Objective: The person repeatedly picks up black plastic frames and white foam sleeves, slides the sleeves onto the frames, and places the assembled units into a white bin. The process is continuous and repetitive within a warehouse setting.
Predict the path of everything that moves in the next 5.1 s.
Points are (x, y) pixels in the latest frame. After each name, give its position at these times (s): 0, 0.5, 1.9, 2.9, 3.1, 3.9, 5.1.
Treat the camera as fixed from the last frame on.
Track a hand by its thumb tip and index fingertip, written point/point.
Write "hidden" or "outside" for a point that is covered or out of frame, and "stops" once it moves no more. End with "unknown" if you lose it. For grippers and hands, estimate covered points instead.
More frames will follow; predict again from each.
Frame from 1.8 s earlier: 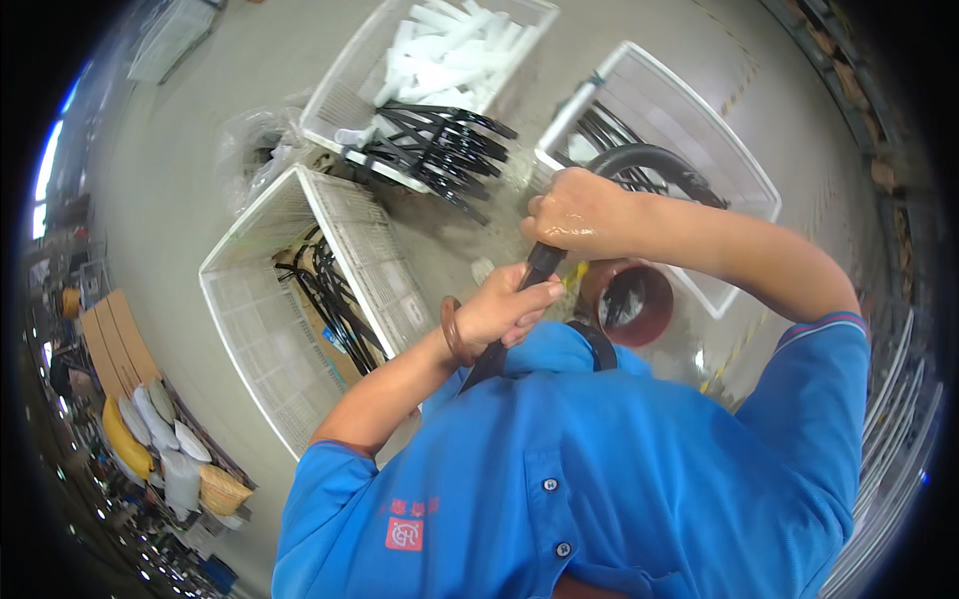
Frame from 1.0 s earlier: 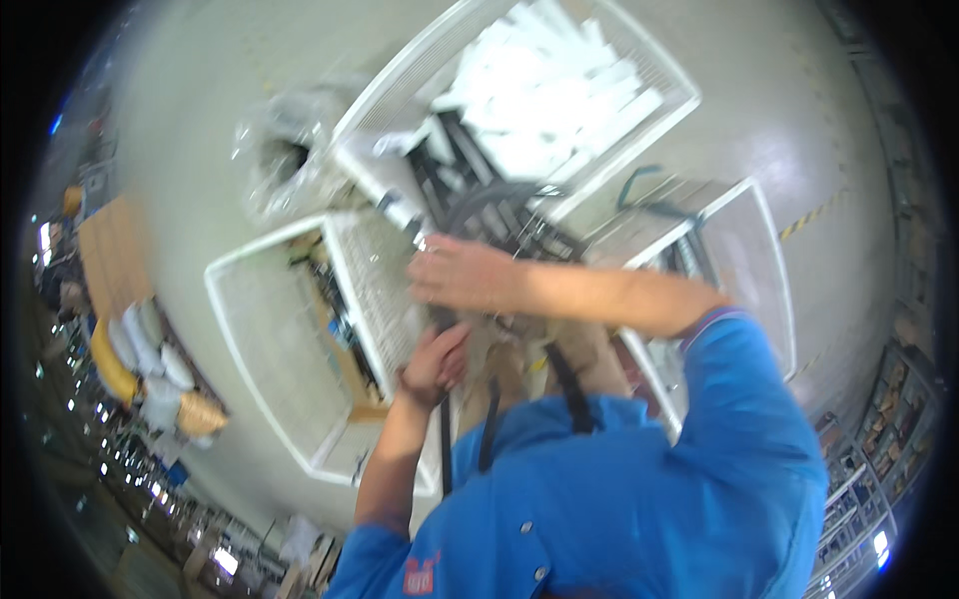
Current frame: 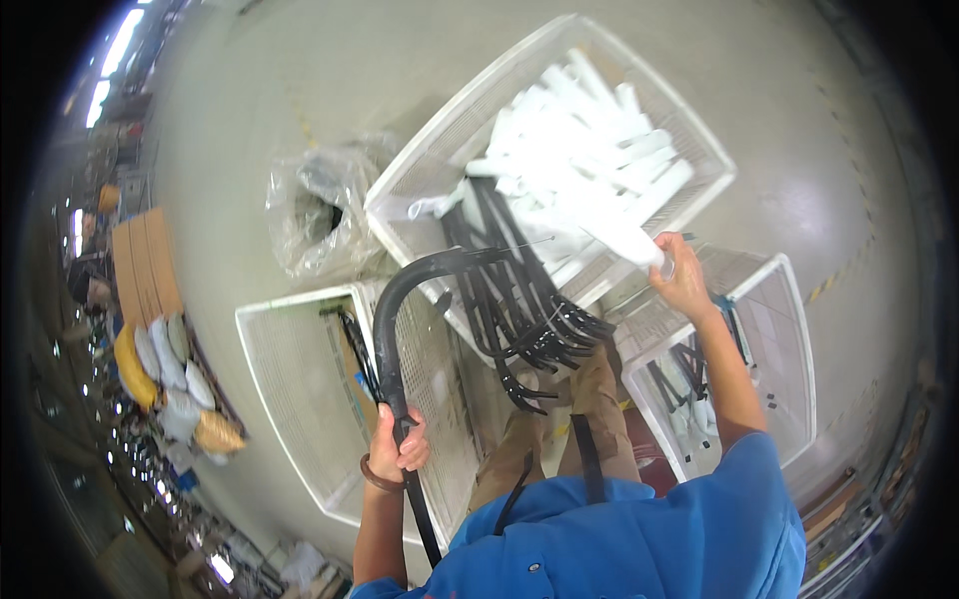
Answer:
black curved frame: (394, 392) (374, 474) (541, 597) outside outside (753, 444) hidden
white foam sleeve: (617, 234) (638, 372) (689, 561) (568, 551) (626, 552) (743, 530) hidden
left hand: (375, 405)/(415, 420) (358, 480)/(395, 496) outside outside outside (569, 454)/(567, 437) (427, 515)/(429, 515)
right hand: (657, 270)/(659, 243) (678, 419)/(688, 395) outside/(659, 578) outside (545, 598)/outside (750, 498)/(760, 492) (488, 333)/(493, 318)

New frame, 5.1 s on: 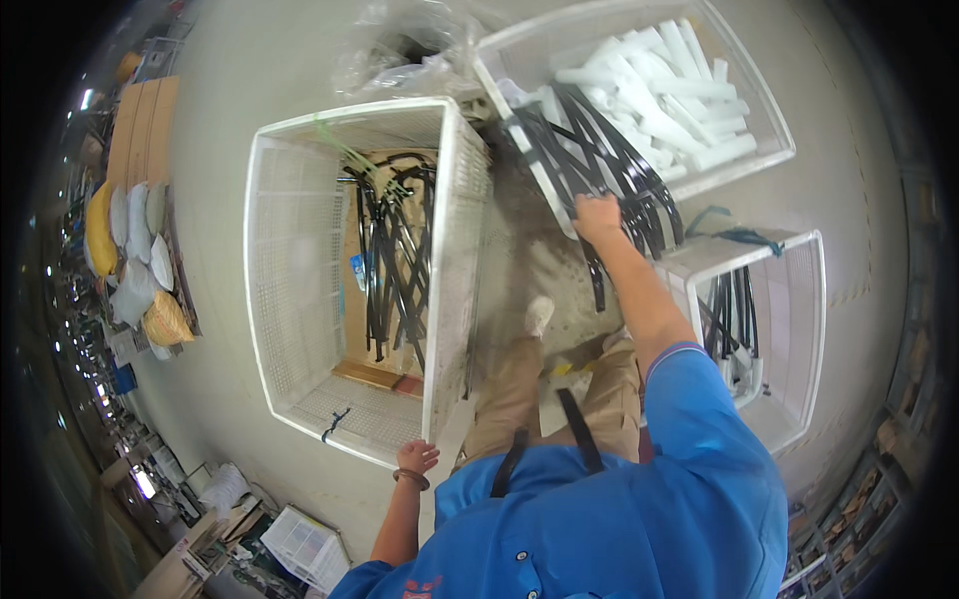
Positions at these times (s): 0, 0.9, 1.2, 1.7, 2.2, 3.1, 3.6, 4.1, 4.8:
black curved frame: (577, 187) (788, 538) (661, 401) (626, 380) (649, 407) (705, 555) (692, 573) (667, 587) (680, 581)
black foam grip tube: hidden hidden hidden hidden (623, 446) (692, 574) outside outside outside
left hand: (422, 439)/(423, 440) (773, 535)/(804, 519) (660, 408)/(671, 399) (630, 389)/(628, 377) (641, 413)/(647, 404) (696, 563)/(708, 547) (683, 583)/(690, 567) (656, 593)/(666, 581) (672, 592)/(676, 573)
right hand: (574, 223)/(584, 209) (770, 556)/(801, 547) (673, 470)/(673, 469) (609, 370)/(604, 370) (617, 455)/(633, 440) (674, 584)/(697, 582) (685, 586)/(709, 595) outside (677, 593)/(696, 592)

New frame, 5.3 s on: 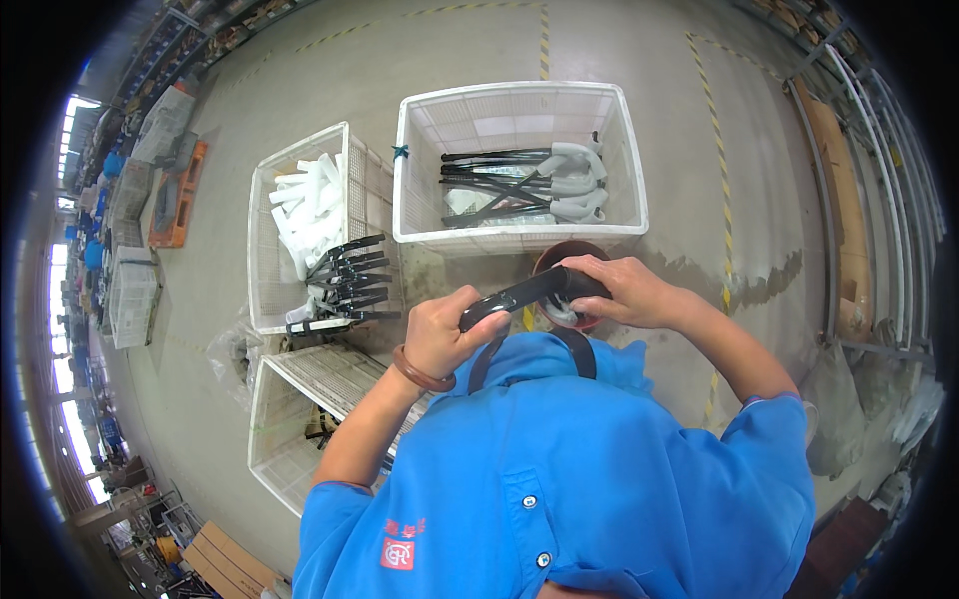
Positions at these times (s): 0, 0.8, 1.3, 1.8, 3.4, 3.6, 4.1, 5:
black curved frame: (491, 305) (516, 332) (489, 297) (508, 287) (301, 366) (302, 326) (271, 315) (268, 332)
black foam grip tube: (592, 285) (635, 323) (641, 250) (639, 211) (279, 278) (301, 300) (259, 279) (260, 306)
left hand: (502, 320)/(473, 316) (532, 350)/(491, 336) (496, 346)/(491, 296) (522, 376)/(514, 387) (299, 364)/(311, 362) (299, 318)/(309, 321) (272, 314)/(282, 315) (263, 338)/(278, 328)
right hand: (579, 307)/(561, 267) (575, 340)/(577, 322) (572, 283)/(569, 255) (620, 231)/(634, 202) (298, 328)/(291, 326) (307, 303)/(310, 292) (274, 296)/(267, 299) (339, 195)/(335, 192)

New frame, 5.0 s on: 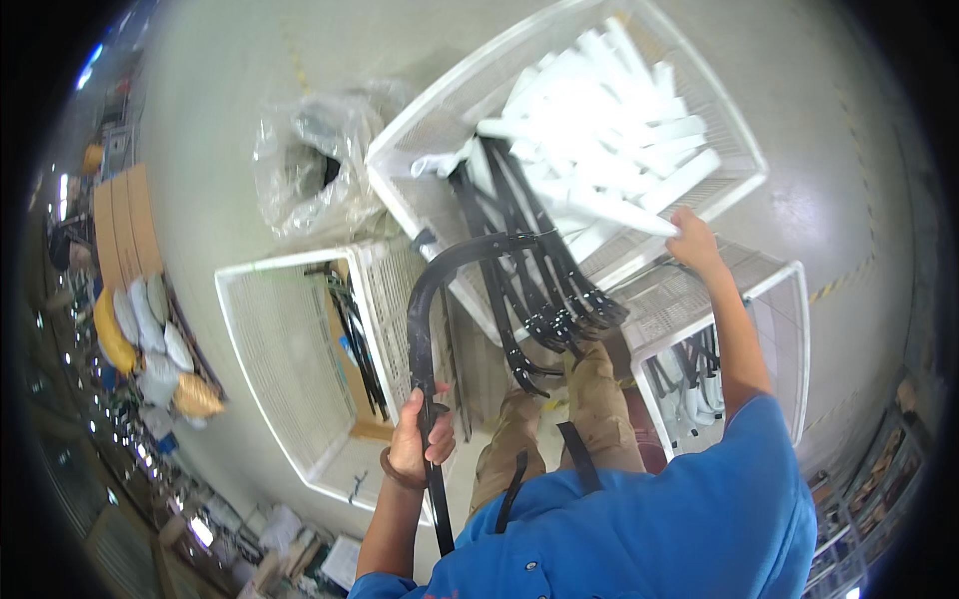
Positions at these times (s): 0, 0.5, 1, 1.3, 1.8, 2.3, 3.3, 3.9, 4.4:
black curved frame: (424, 374) (425, 467) (424, 554) (449, 578) (503, 593) (507, 590) outside outside outside
black foam grip tube: (433, 273) (493, 366) (470, 536) (508, 573) (585, 593) (573, 592) outside outside outside
white foam sleeve: (617, 211) (751, 374) (722, 465) (722, 459) (759, 476) (747, 493) outside outside outside
left hand: (412, 389)/(445, 387) (413, 484)/(448, 477) (425, 566)/(440, 549) (452, 588)/(466, 571) outside/(516, 583) outside/(519, 580) outside outside outside
right hand: (670, 238)/(670, 219) (758, 342)/(748, 329) (744, 444)/(729, 416) (746, 438)/(729, 406) (782, 456)/(771, 421) (763, 471)/(752, 433) outside outside outside

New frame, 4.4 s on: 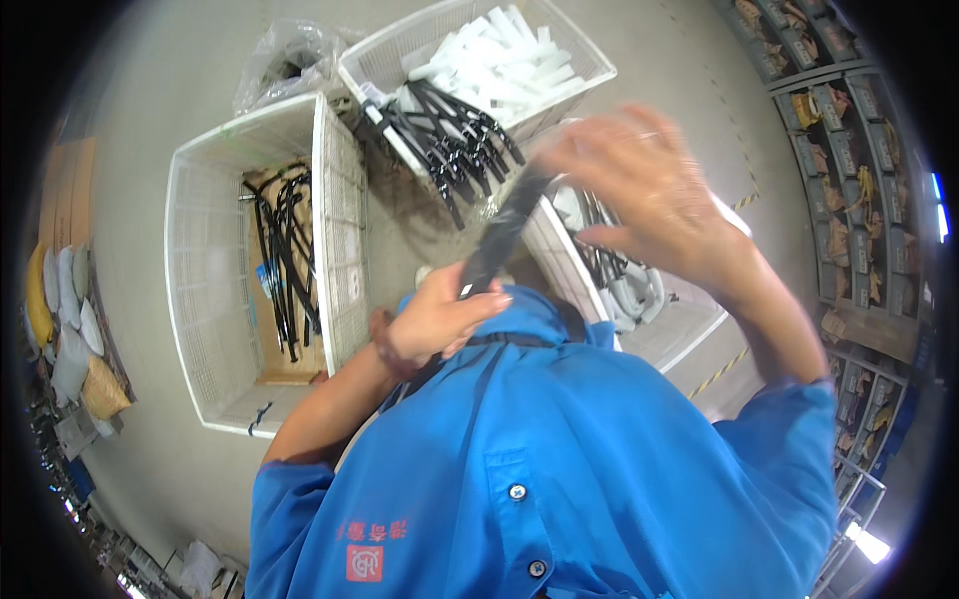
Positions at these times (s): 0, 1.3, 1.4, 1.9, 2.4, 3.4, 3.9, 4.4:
black curved frame: (482, 270) (516, 256) (550, 256) (680, 315) (588, 261) hidden hidden hidden
white foam sleeve: (716, 213) (630, 233) (655, 255) (722, 414) (633, 301) (625, 338) stops
black curved frame: hidden hidden hidden hidden hidden (461, 137) (666, 389) (515, 296)
left hand: (505, 305)/(495, 300) (525, 291)/(522, 265) (546, 294)/(551, 266) (570, 226)/(572, 209) (447, 268)/(443, 265) (362, 296)/(353, 284) (629, 380)/(658, 365) (510, 301)/(507, 292)
right hand: (608, 233)/(571, 167) (524, 262)/(526, 251) (547, 263)/(550, 255) (702, 370)/(705, 363) (615, 309)/(615, 305) (493, 180)/(513, 182) (674, 406)/(712, 396) (539, 363)/(547, 355)

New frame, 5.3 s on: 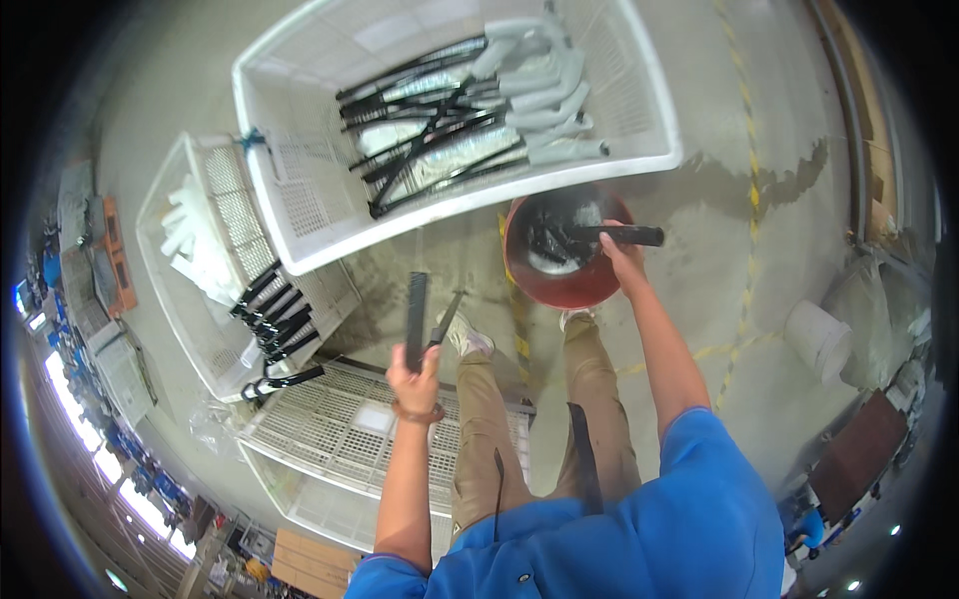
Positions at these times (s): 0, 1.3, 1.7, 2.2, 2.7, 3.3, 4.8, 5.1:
black curved frame: (418, 341) (520, 522) (540, 522) (542, 495) (525, 486) outside outside outside
black foam grip tube: (616, 235) (766, 350) (762, 310) (695, 210) (830, 318) outside outside outside
left hand: (435, 349)/(420, 356) (538, 544)/(487, 522) (558, 539)/(504, 526) (530, 508)/(495, 515) (508, 496)/(488, 499) outside outside outside
right hand: (602, 236)/(605, 223) (805, 344)/(767, 329) (733, 267)/(701, 283) (617, 210)/(623, 267) (687, 357)/(639, 400) outside outside outside

